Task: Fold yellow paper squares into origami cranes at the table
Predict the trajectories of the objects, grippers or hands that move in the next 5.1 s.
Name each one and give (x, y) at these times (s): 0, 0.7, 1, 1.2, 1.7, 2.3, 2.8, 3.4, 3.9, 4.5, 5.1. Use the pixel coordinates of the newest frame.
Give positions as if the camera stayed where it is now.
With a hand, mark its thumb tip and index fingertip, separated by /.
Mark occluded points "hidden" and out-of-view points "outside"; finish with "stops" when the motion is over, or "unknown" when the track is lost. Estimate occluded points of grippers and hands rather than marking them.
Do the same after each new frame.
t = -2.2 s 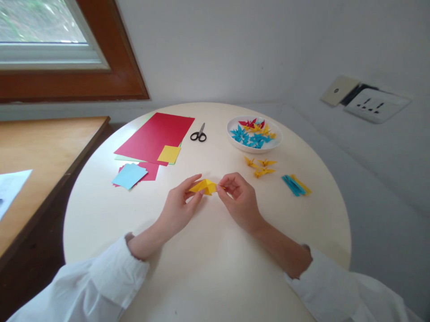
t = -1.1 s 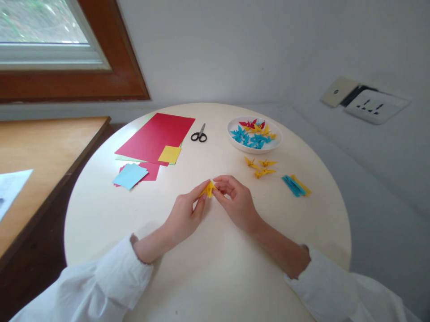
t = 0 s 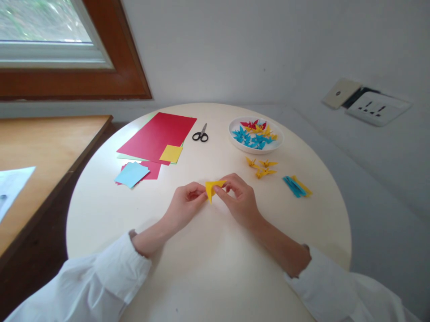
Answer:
yellow origami crane: (210, 188) (213, 193) (213, 193) (211, 194) (210, 194) (210, 194) (210, 195) (209, 197) stops

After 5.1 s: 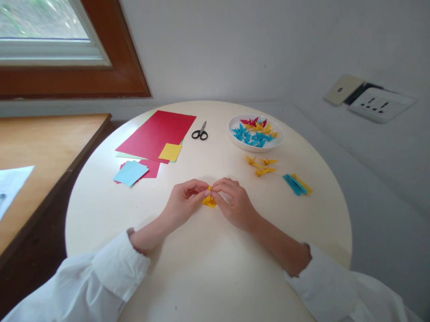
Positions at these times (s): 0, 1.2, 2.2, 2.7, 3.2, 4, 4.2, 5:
yellow origami crane: (209, 198) (209, 197) (211, 195) (214, 191) (215, 190) (217, 188) (217, 190) (217, 192)
right hand: (212, 192)/(211, 197) (207, 195)/(209, 198) (209, 193)/(212, 194) (215, 194)/(216, 184) (216, 189)/(217, 187) (212, 192)/(217, 187) (211, 192)/(217, 190) (213, 189)/(217, 192)

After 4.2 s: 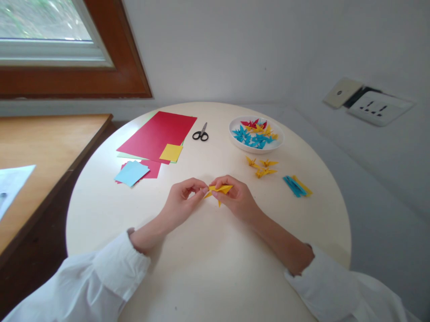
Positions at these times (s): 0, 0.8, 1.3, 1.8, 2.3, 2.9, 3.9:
right hand: (212, 193)/(217, 191) (214, 190)/(217, 193) (216, 191)/(216, 193) (219, 190)/(218, 195) (219, 191)/(218, 195) (220, 191)/(218, 195) (218, 194)/(217, 197)

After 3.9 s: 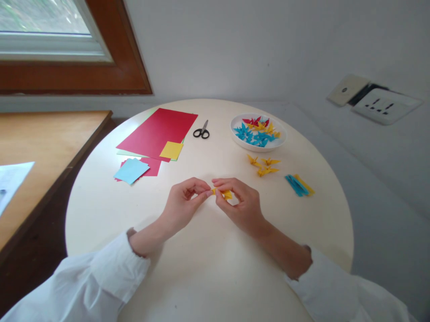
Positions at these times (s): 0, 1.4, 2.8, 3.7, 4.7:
yellow origami crane: (218, 192) (211, 186) (206, 186) (204, 191) (204, 192)

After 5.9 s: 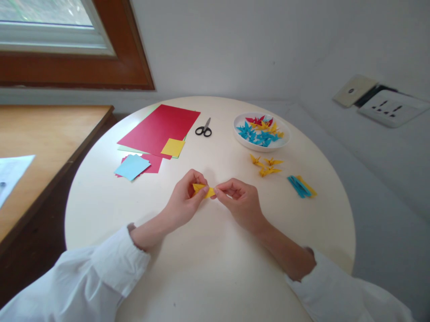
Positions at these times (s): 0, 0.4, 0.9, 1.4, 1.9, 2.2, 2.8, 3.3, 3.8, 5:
yellow origami crane: (206, 191) (204, 189) (205, 189) (205, 189) (205, 189) (205, 190) (206, 189) (209, 186) (211, 188) (215, 192)
left hand: (211, 188)/(204, 187) (209, 186)/(204, 186) (208, 184)/(203, 185) (209, 185)/(204, 185) (209, 186)/(204, 185) (210, 188)/(205, 188) (207, 186)/(203, 185) (212, 187)/(208, 180) (209, 188)/(208, 184) (209, 192)/(213, 188)
right hand: (214, 191)/(216, 194) (213, 191)/(216, 191) (214, 190)/(218, 190) (213, 189)/(217, 189) (212, 190)/(216, 186) (208, 193)/(212, 186) (214, 189)/(210, 181) (216, 186)/(217, 178) stops

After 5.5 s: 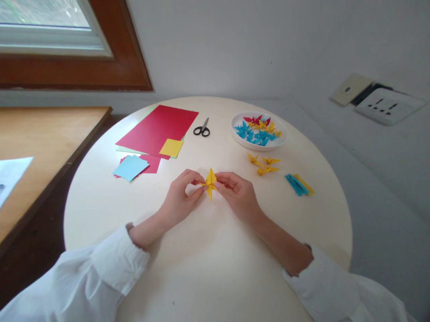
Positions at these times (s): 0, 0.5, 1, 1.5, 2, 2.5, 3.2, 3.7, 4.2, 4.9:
left hand: (203, 187)/(204, 185) (204, 187)/(209, 185) (204, 186)/(208, 187) (205, 184)/(207, 184) (206, 186)/(208, 185) (205, 183)/(203, 184) (208, 183)/(204, 169) (207, 185)/(208, 184) (208, 189)/(209, 190) (211, 186)/(209, 190)
right hand: (214, 184)/(212, 177) (214, 186)/(208, 185) (212, 188)/(206, 187) (212, 189)/(208, 187) (214, 187)/(211, 188) (217, 184)/(214, 184) (218, 185)/(213, 184) (217, 188)/(216, 186) stops

